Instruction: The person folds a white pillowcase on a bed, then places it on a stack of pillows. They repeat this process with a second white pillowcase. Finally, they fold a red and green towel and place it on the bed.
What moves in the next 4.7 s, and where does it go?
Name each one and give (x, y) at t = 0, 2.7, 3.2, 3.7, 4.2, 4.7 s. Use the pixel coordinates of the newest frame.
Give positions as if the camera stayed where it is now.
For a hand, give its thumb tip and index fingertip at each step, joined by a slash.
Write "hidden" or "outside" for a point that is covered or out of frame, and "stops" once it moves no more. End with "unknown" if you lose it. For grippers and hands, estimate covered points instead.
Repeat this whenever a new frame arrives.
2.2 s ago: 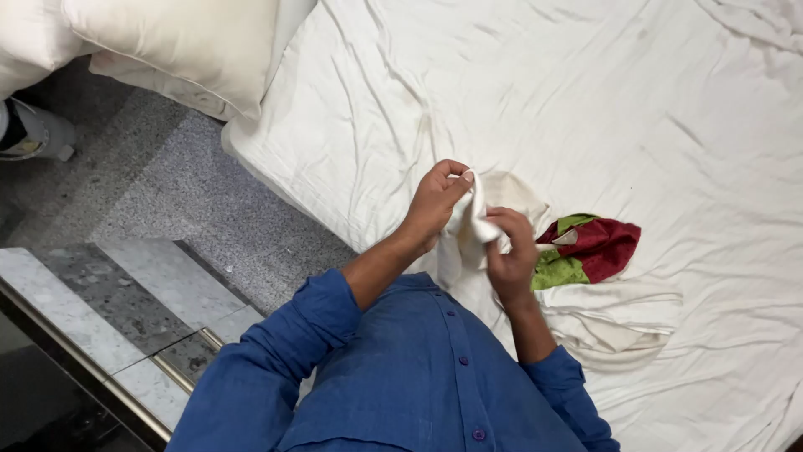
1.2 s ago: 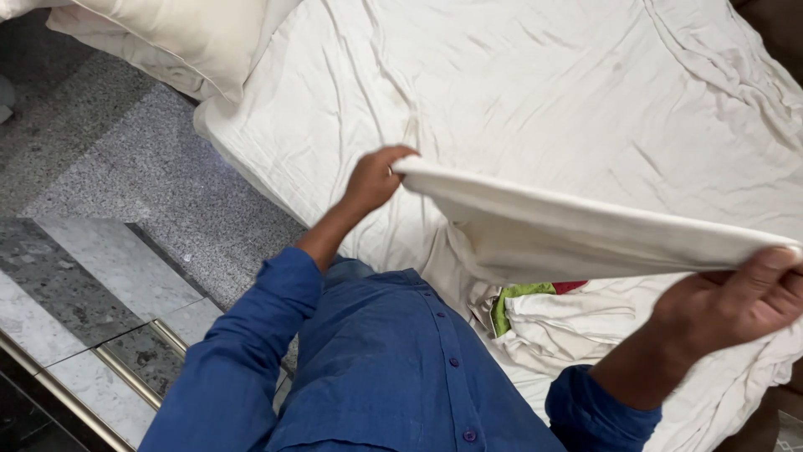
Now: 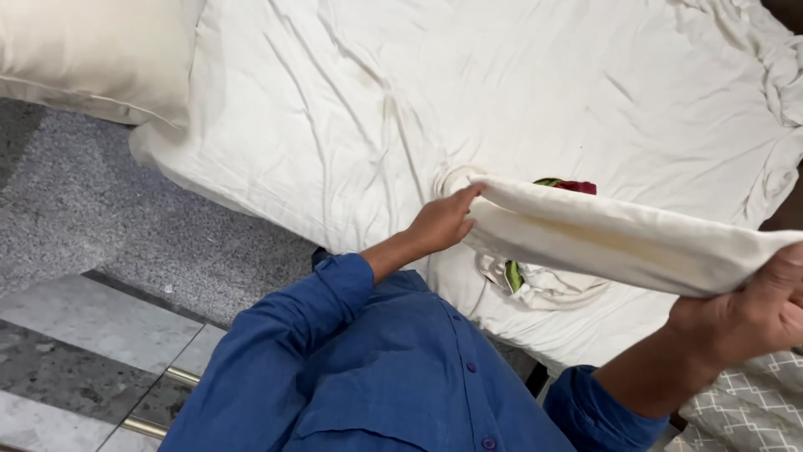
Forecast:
white pillowcase: (602, 239) (466, 166) (481, 72) outside (435, 104) (401, 178)
left hand: (472, 224)/(483, 185) outside unknown

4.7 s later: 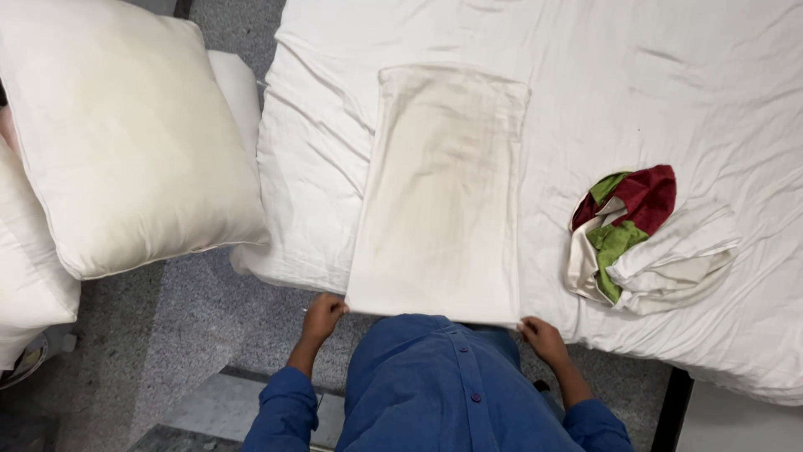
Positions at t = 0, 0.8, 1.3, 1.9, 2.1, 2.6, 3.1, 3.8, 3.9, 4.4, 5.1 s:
white pillowcase: (442, 195) (435, 150) (431, 155) (443, 118) (451, 79) (426, 145) (420, 153) (442, 212) (437, 204) (445, 82) (446, 221)
left hand: (347, 307)/(343, 307) (355, 109)/(353, 112) (373, 80)/(370, 79) (372, 56)/(372, 52) (349, 45)/(354, 37) (348, 181)/(335, 174) (459, 217)/(449, 219) (418, 280)/(408, 270) (401, 259)/(381, 237) (333, 104)/(340, 98) (397, 300)/(402, 295)
right hand: (518, 324)/(521, 328) (526, 135)/(533, 136) (507, 106)/(516, 107) (527, 85)/(533, 65) (562, 74)/(567, 48) (481, 245)/(476, 229) (492, 154)/(509, 135) (516, 234)/(525, 228) (520, 213)/(527, 200) (566, 55)/(564, 43) (504, 290)/(499, 288)

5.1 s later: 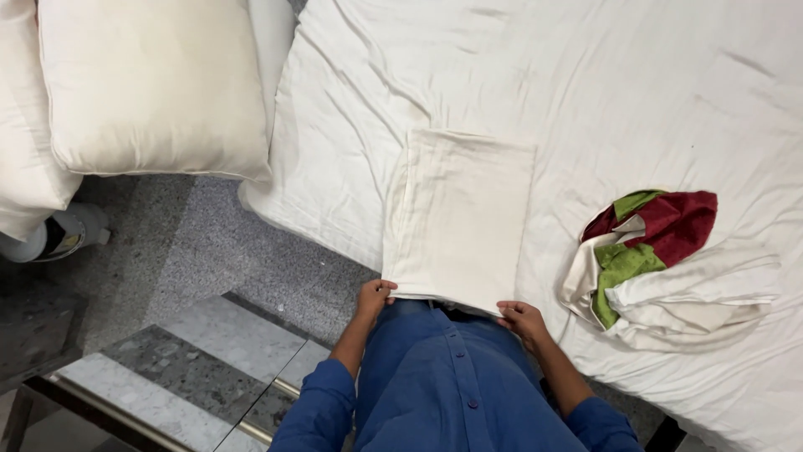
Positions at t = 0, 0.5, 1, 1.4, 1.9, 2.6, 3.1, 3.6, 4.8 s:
white pillowcase: (459, 220) (459, 213) (459, 185) (463, 176) (462, 173) (453, 165) (448, 189) (452, 209) (459, 250)
left hand: (389, 288)/(396, 285) (386, 281)/(395, 269) (403, 189)/(399, 181) (416, 138)/(411, 133) (416, 144)/(418, 132) (382, 187)/(388, 178) (480, 245)/(476, 248) (448, 252)/(450, 253) (423, 300)/(426, 294)
right hand: (503, 306)/(499, 303) (507, 302)/(506, 290) (525, 199)/(529, 193) (526, 158)/(533, 157) (516, 157)/(523, 150) (485, 245)/(479, 225) (498, 198)/(512, 181) (489, 233)/(488, 235) (485, 303)/(496, 299)

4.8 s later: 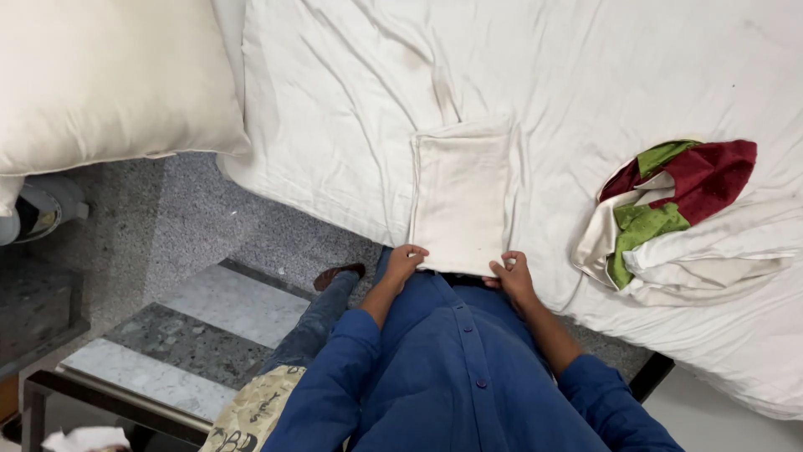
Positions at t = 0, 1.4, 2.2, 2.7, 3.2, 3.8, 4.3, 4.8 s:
white pillowcase: (462, 201) (470, 178) (469, 173) (468, 165) (470, 157) (467, 150) (466, 170) (451, 176)
left hand: (423, 258)/(427, 251) (438, 230)/(425, 226) (433, 228)/(421, 207) (431, 185)/(425, 181) (443, 138)/(433, 118) (423, 173)/(431, 165) (462, 185)/(457, 155) (452, 198)/(442, 175)
right hand: (493, 259)/(505, 253) (491, 222)/(502, 214) (494, 220)/(513, 203) (509, 187)/(519, 179) (504, 136)/(515, 114) (506, 189)/(504, 179) (495, 184)/(510, 175) (446, 197)/(468, 168)

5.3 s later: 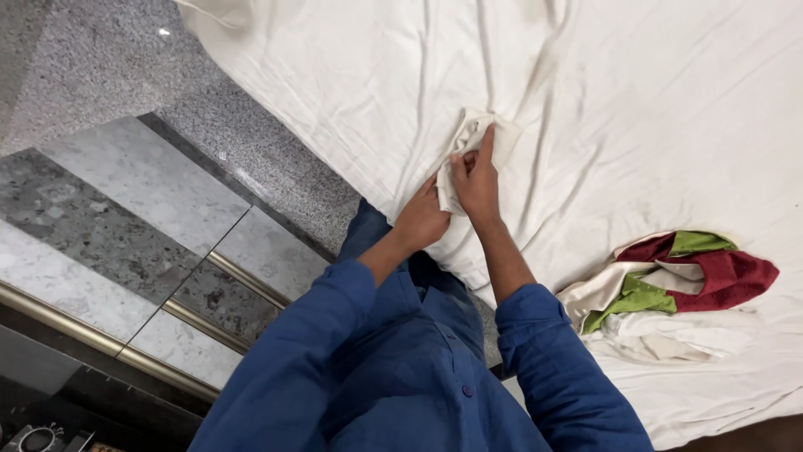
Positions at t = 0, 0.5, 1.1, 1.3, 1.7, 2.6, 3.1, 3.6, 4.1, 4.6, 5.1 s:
white pillowcase: (477, 157) (473, 160) (477, 186) (482, 235) (498, 278) (280, 293) outside outside outside outside outside
left hand: (450, 209)/(456, 184) (467, 150)/(446, 140) (469, 150)/(465, 143) (475, 200)/(467, 182) (454, 351)/(448, 274) (76, 371)/(150, 326) outside outside unknown
right hand: (456, 161)/(497, 127) (427, 209)/(434, 177) (488, 227)/(493, 216) (478, 251)/(506, 221) (484, 339)/(504, 299) (211, 338)/(220, 306) outside outside unknown

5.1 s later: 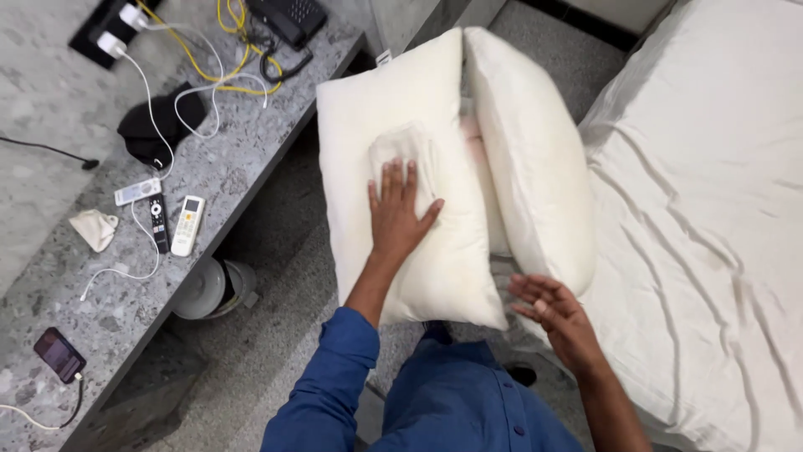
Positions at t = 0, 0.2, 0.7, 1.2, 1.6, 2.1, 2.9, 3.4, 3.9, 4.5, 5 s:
white pillowcase: outside outside outside outside outside outside outside outside outside outside (790, 376)
left hand: (442, 201)/(411, 161) (463, 185)/(427, 141) (627, 357)/(650, 338) (684, 393)/(694, 372) (719, 394)/(691, 361) outside/(786, 410) outside/(793, 378) (779, 405)/(739, 378) outside (770, 425)/(739, 395) (776, 427)/(761, 405)
right hand: (541, 300)/(532, 274) (589, 350)/(580, 322) (743, 426)/(733, 415) outside outside outside outside outside outside outside outside

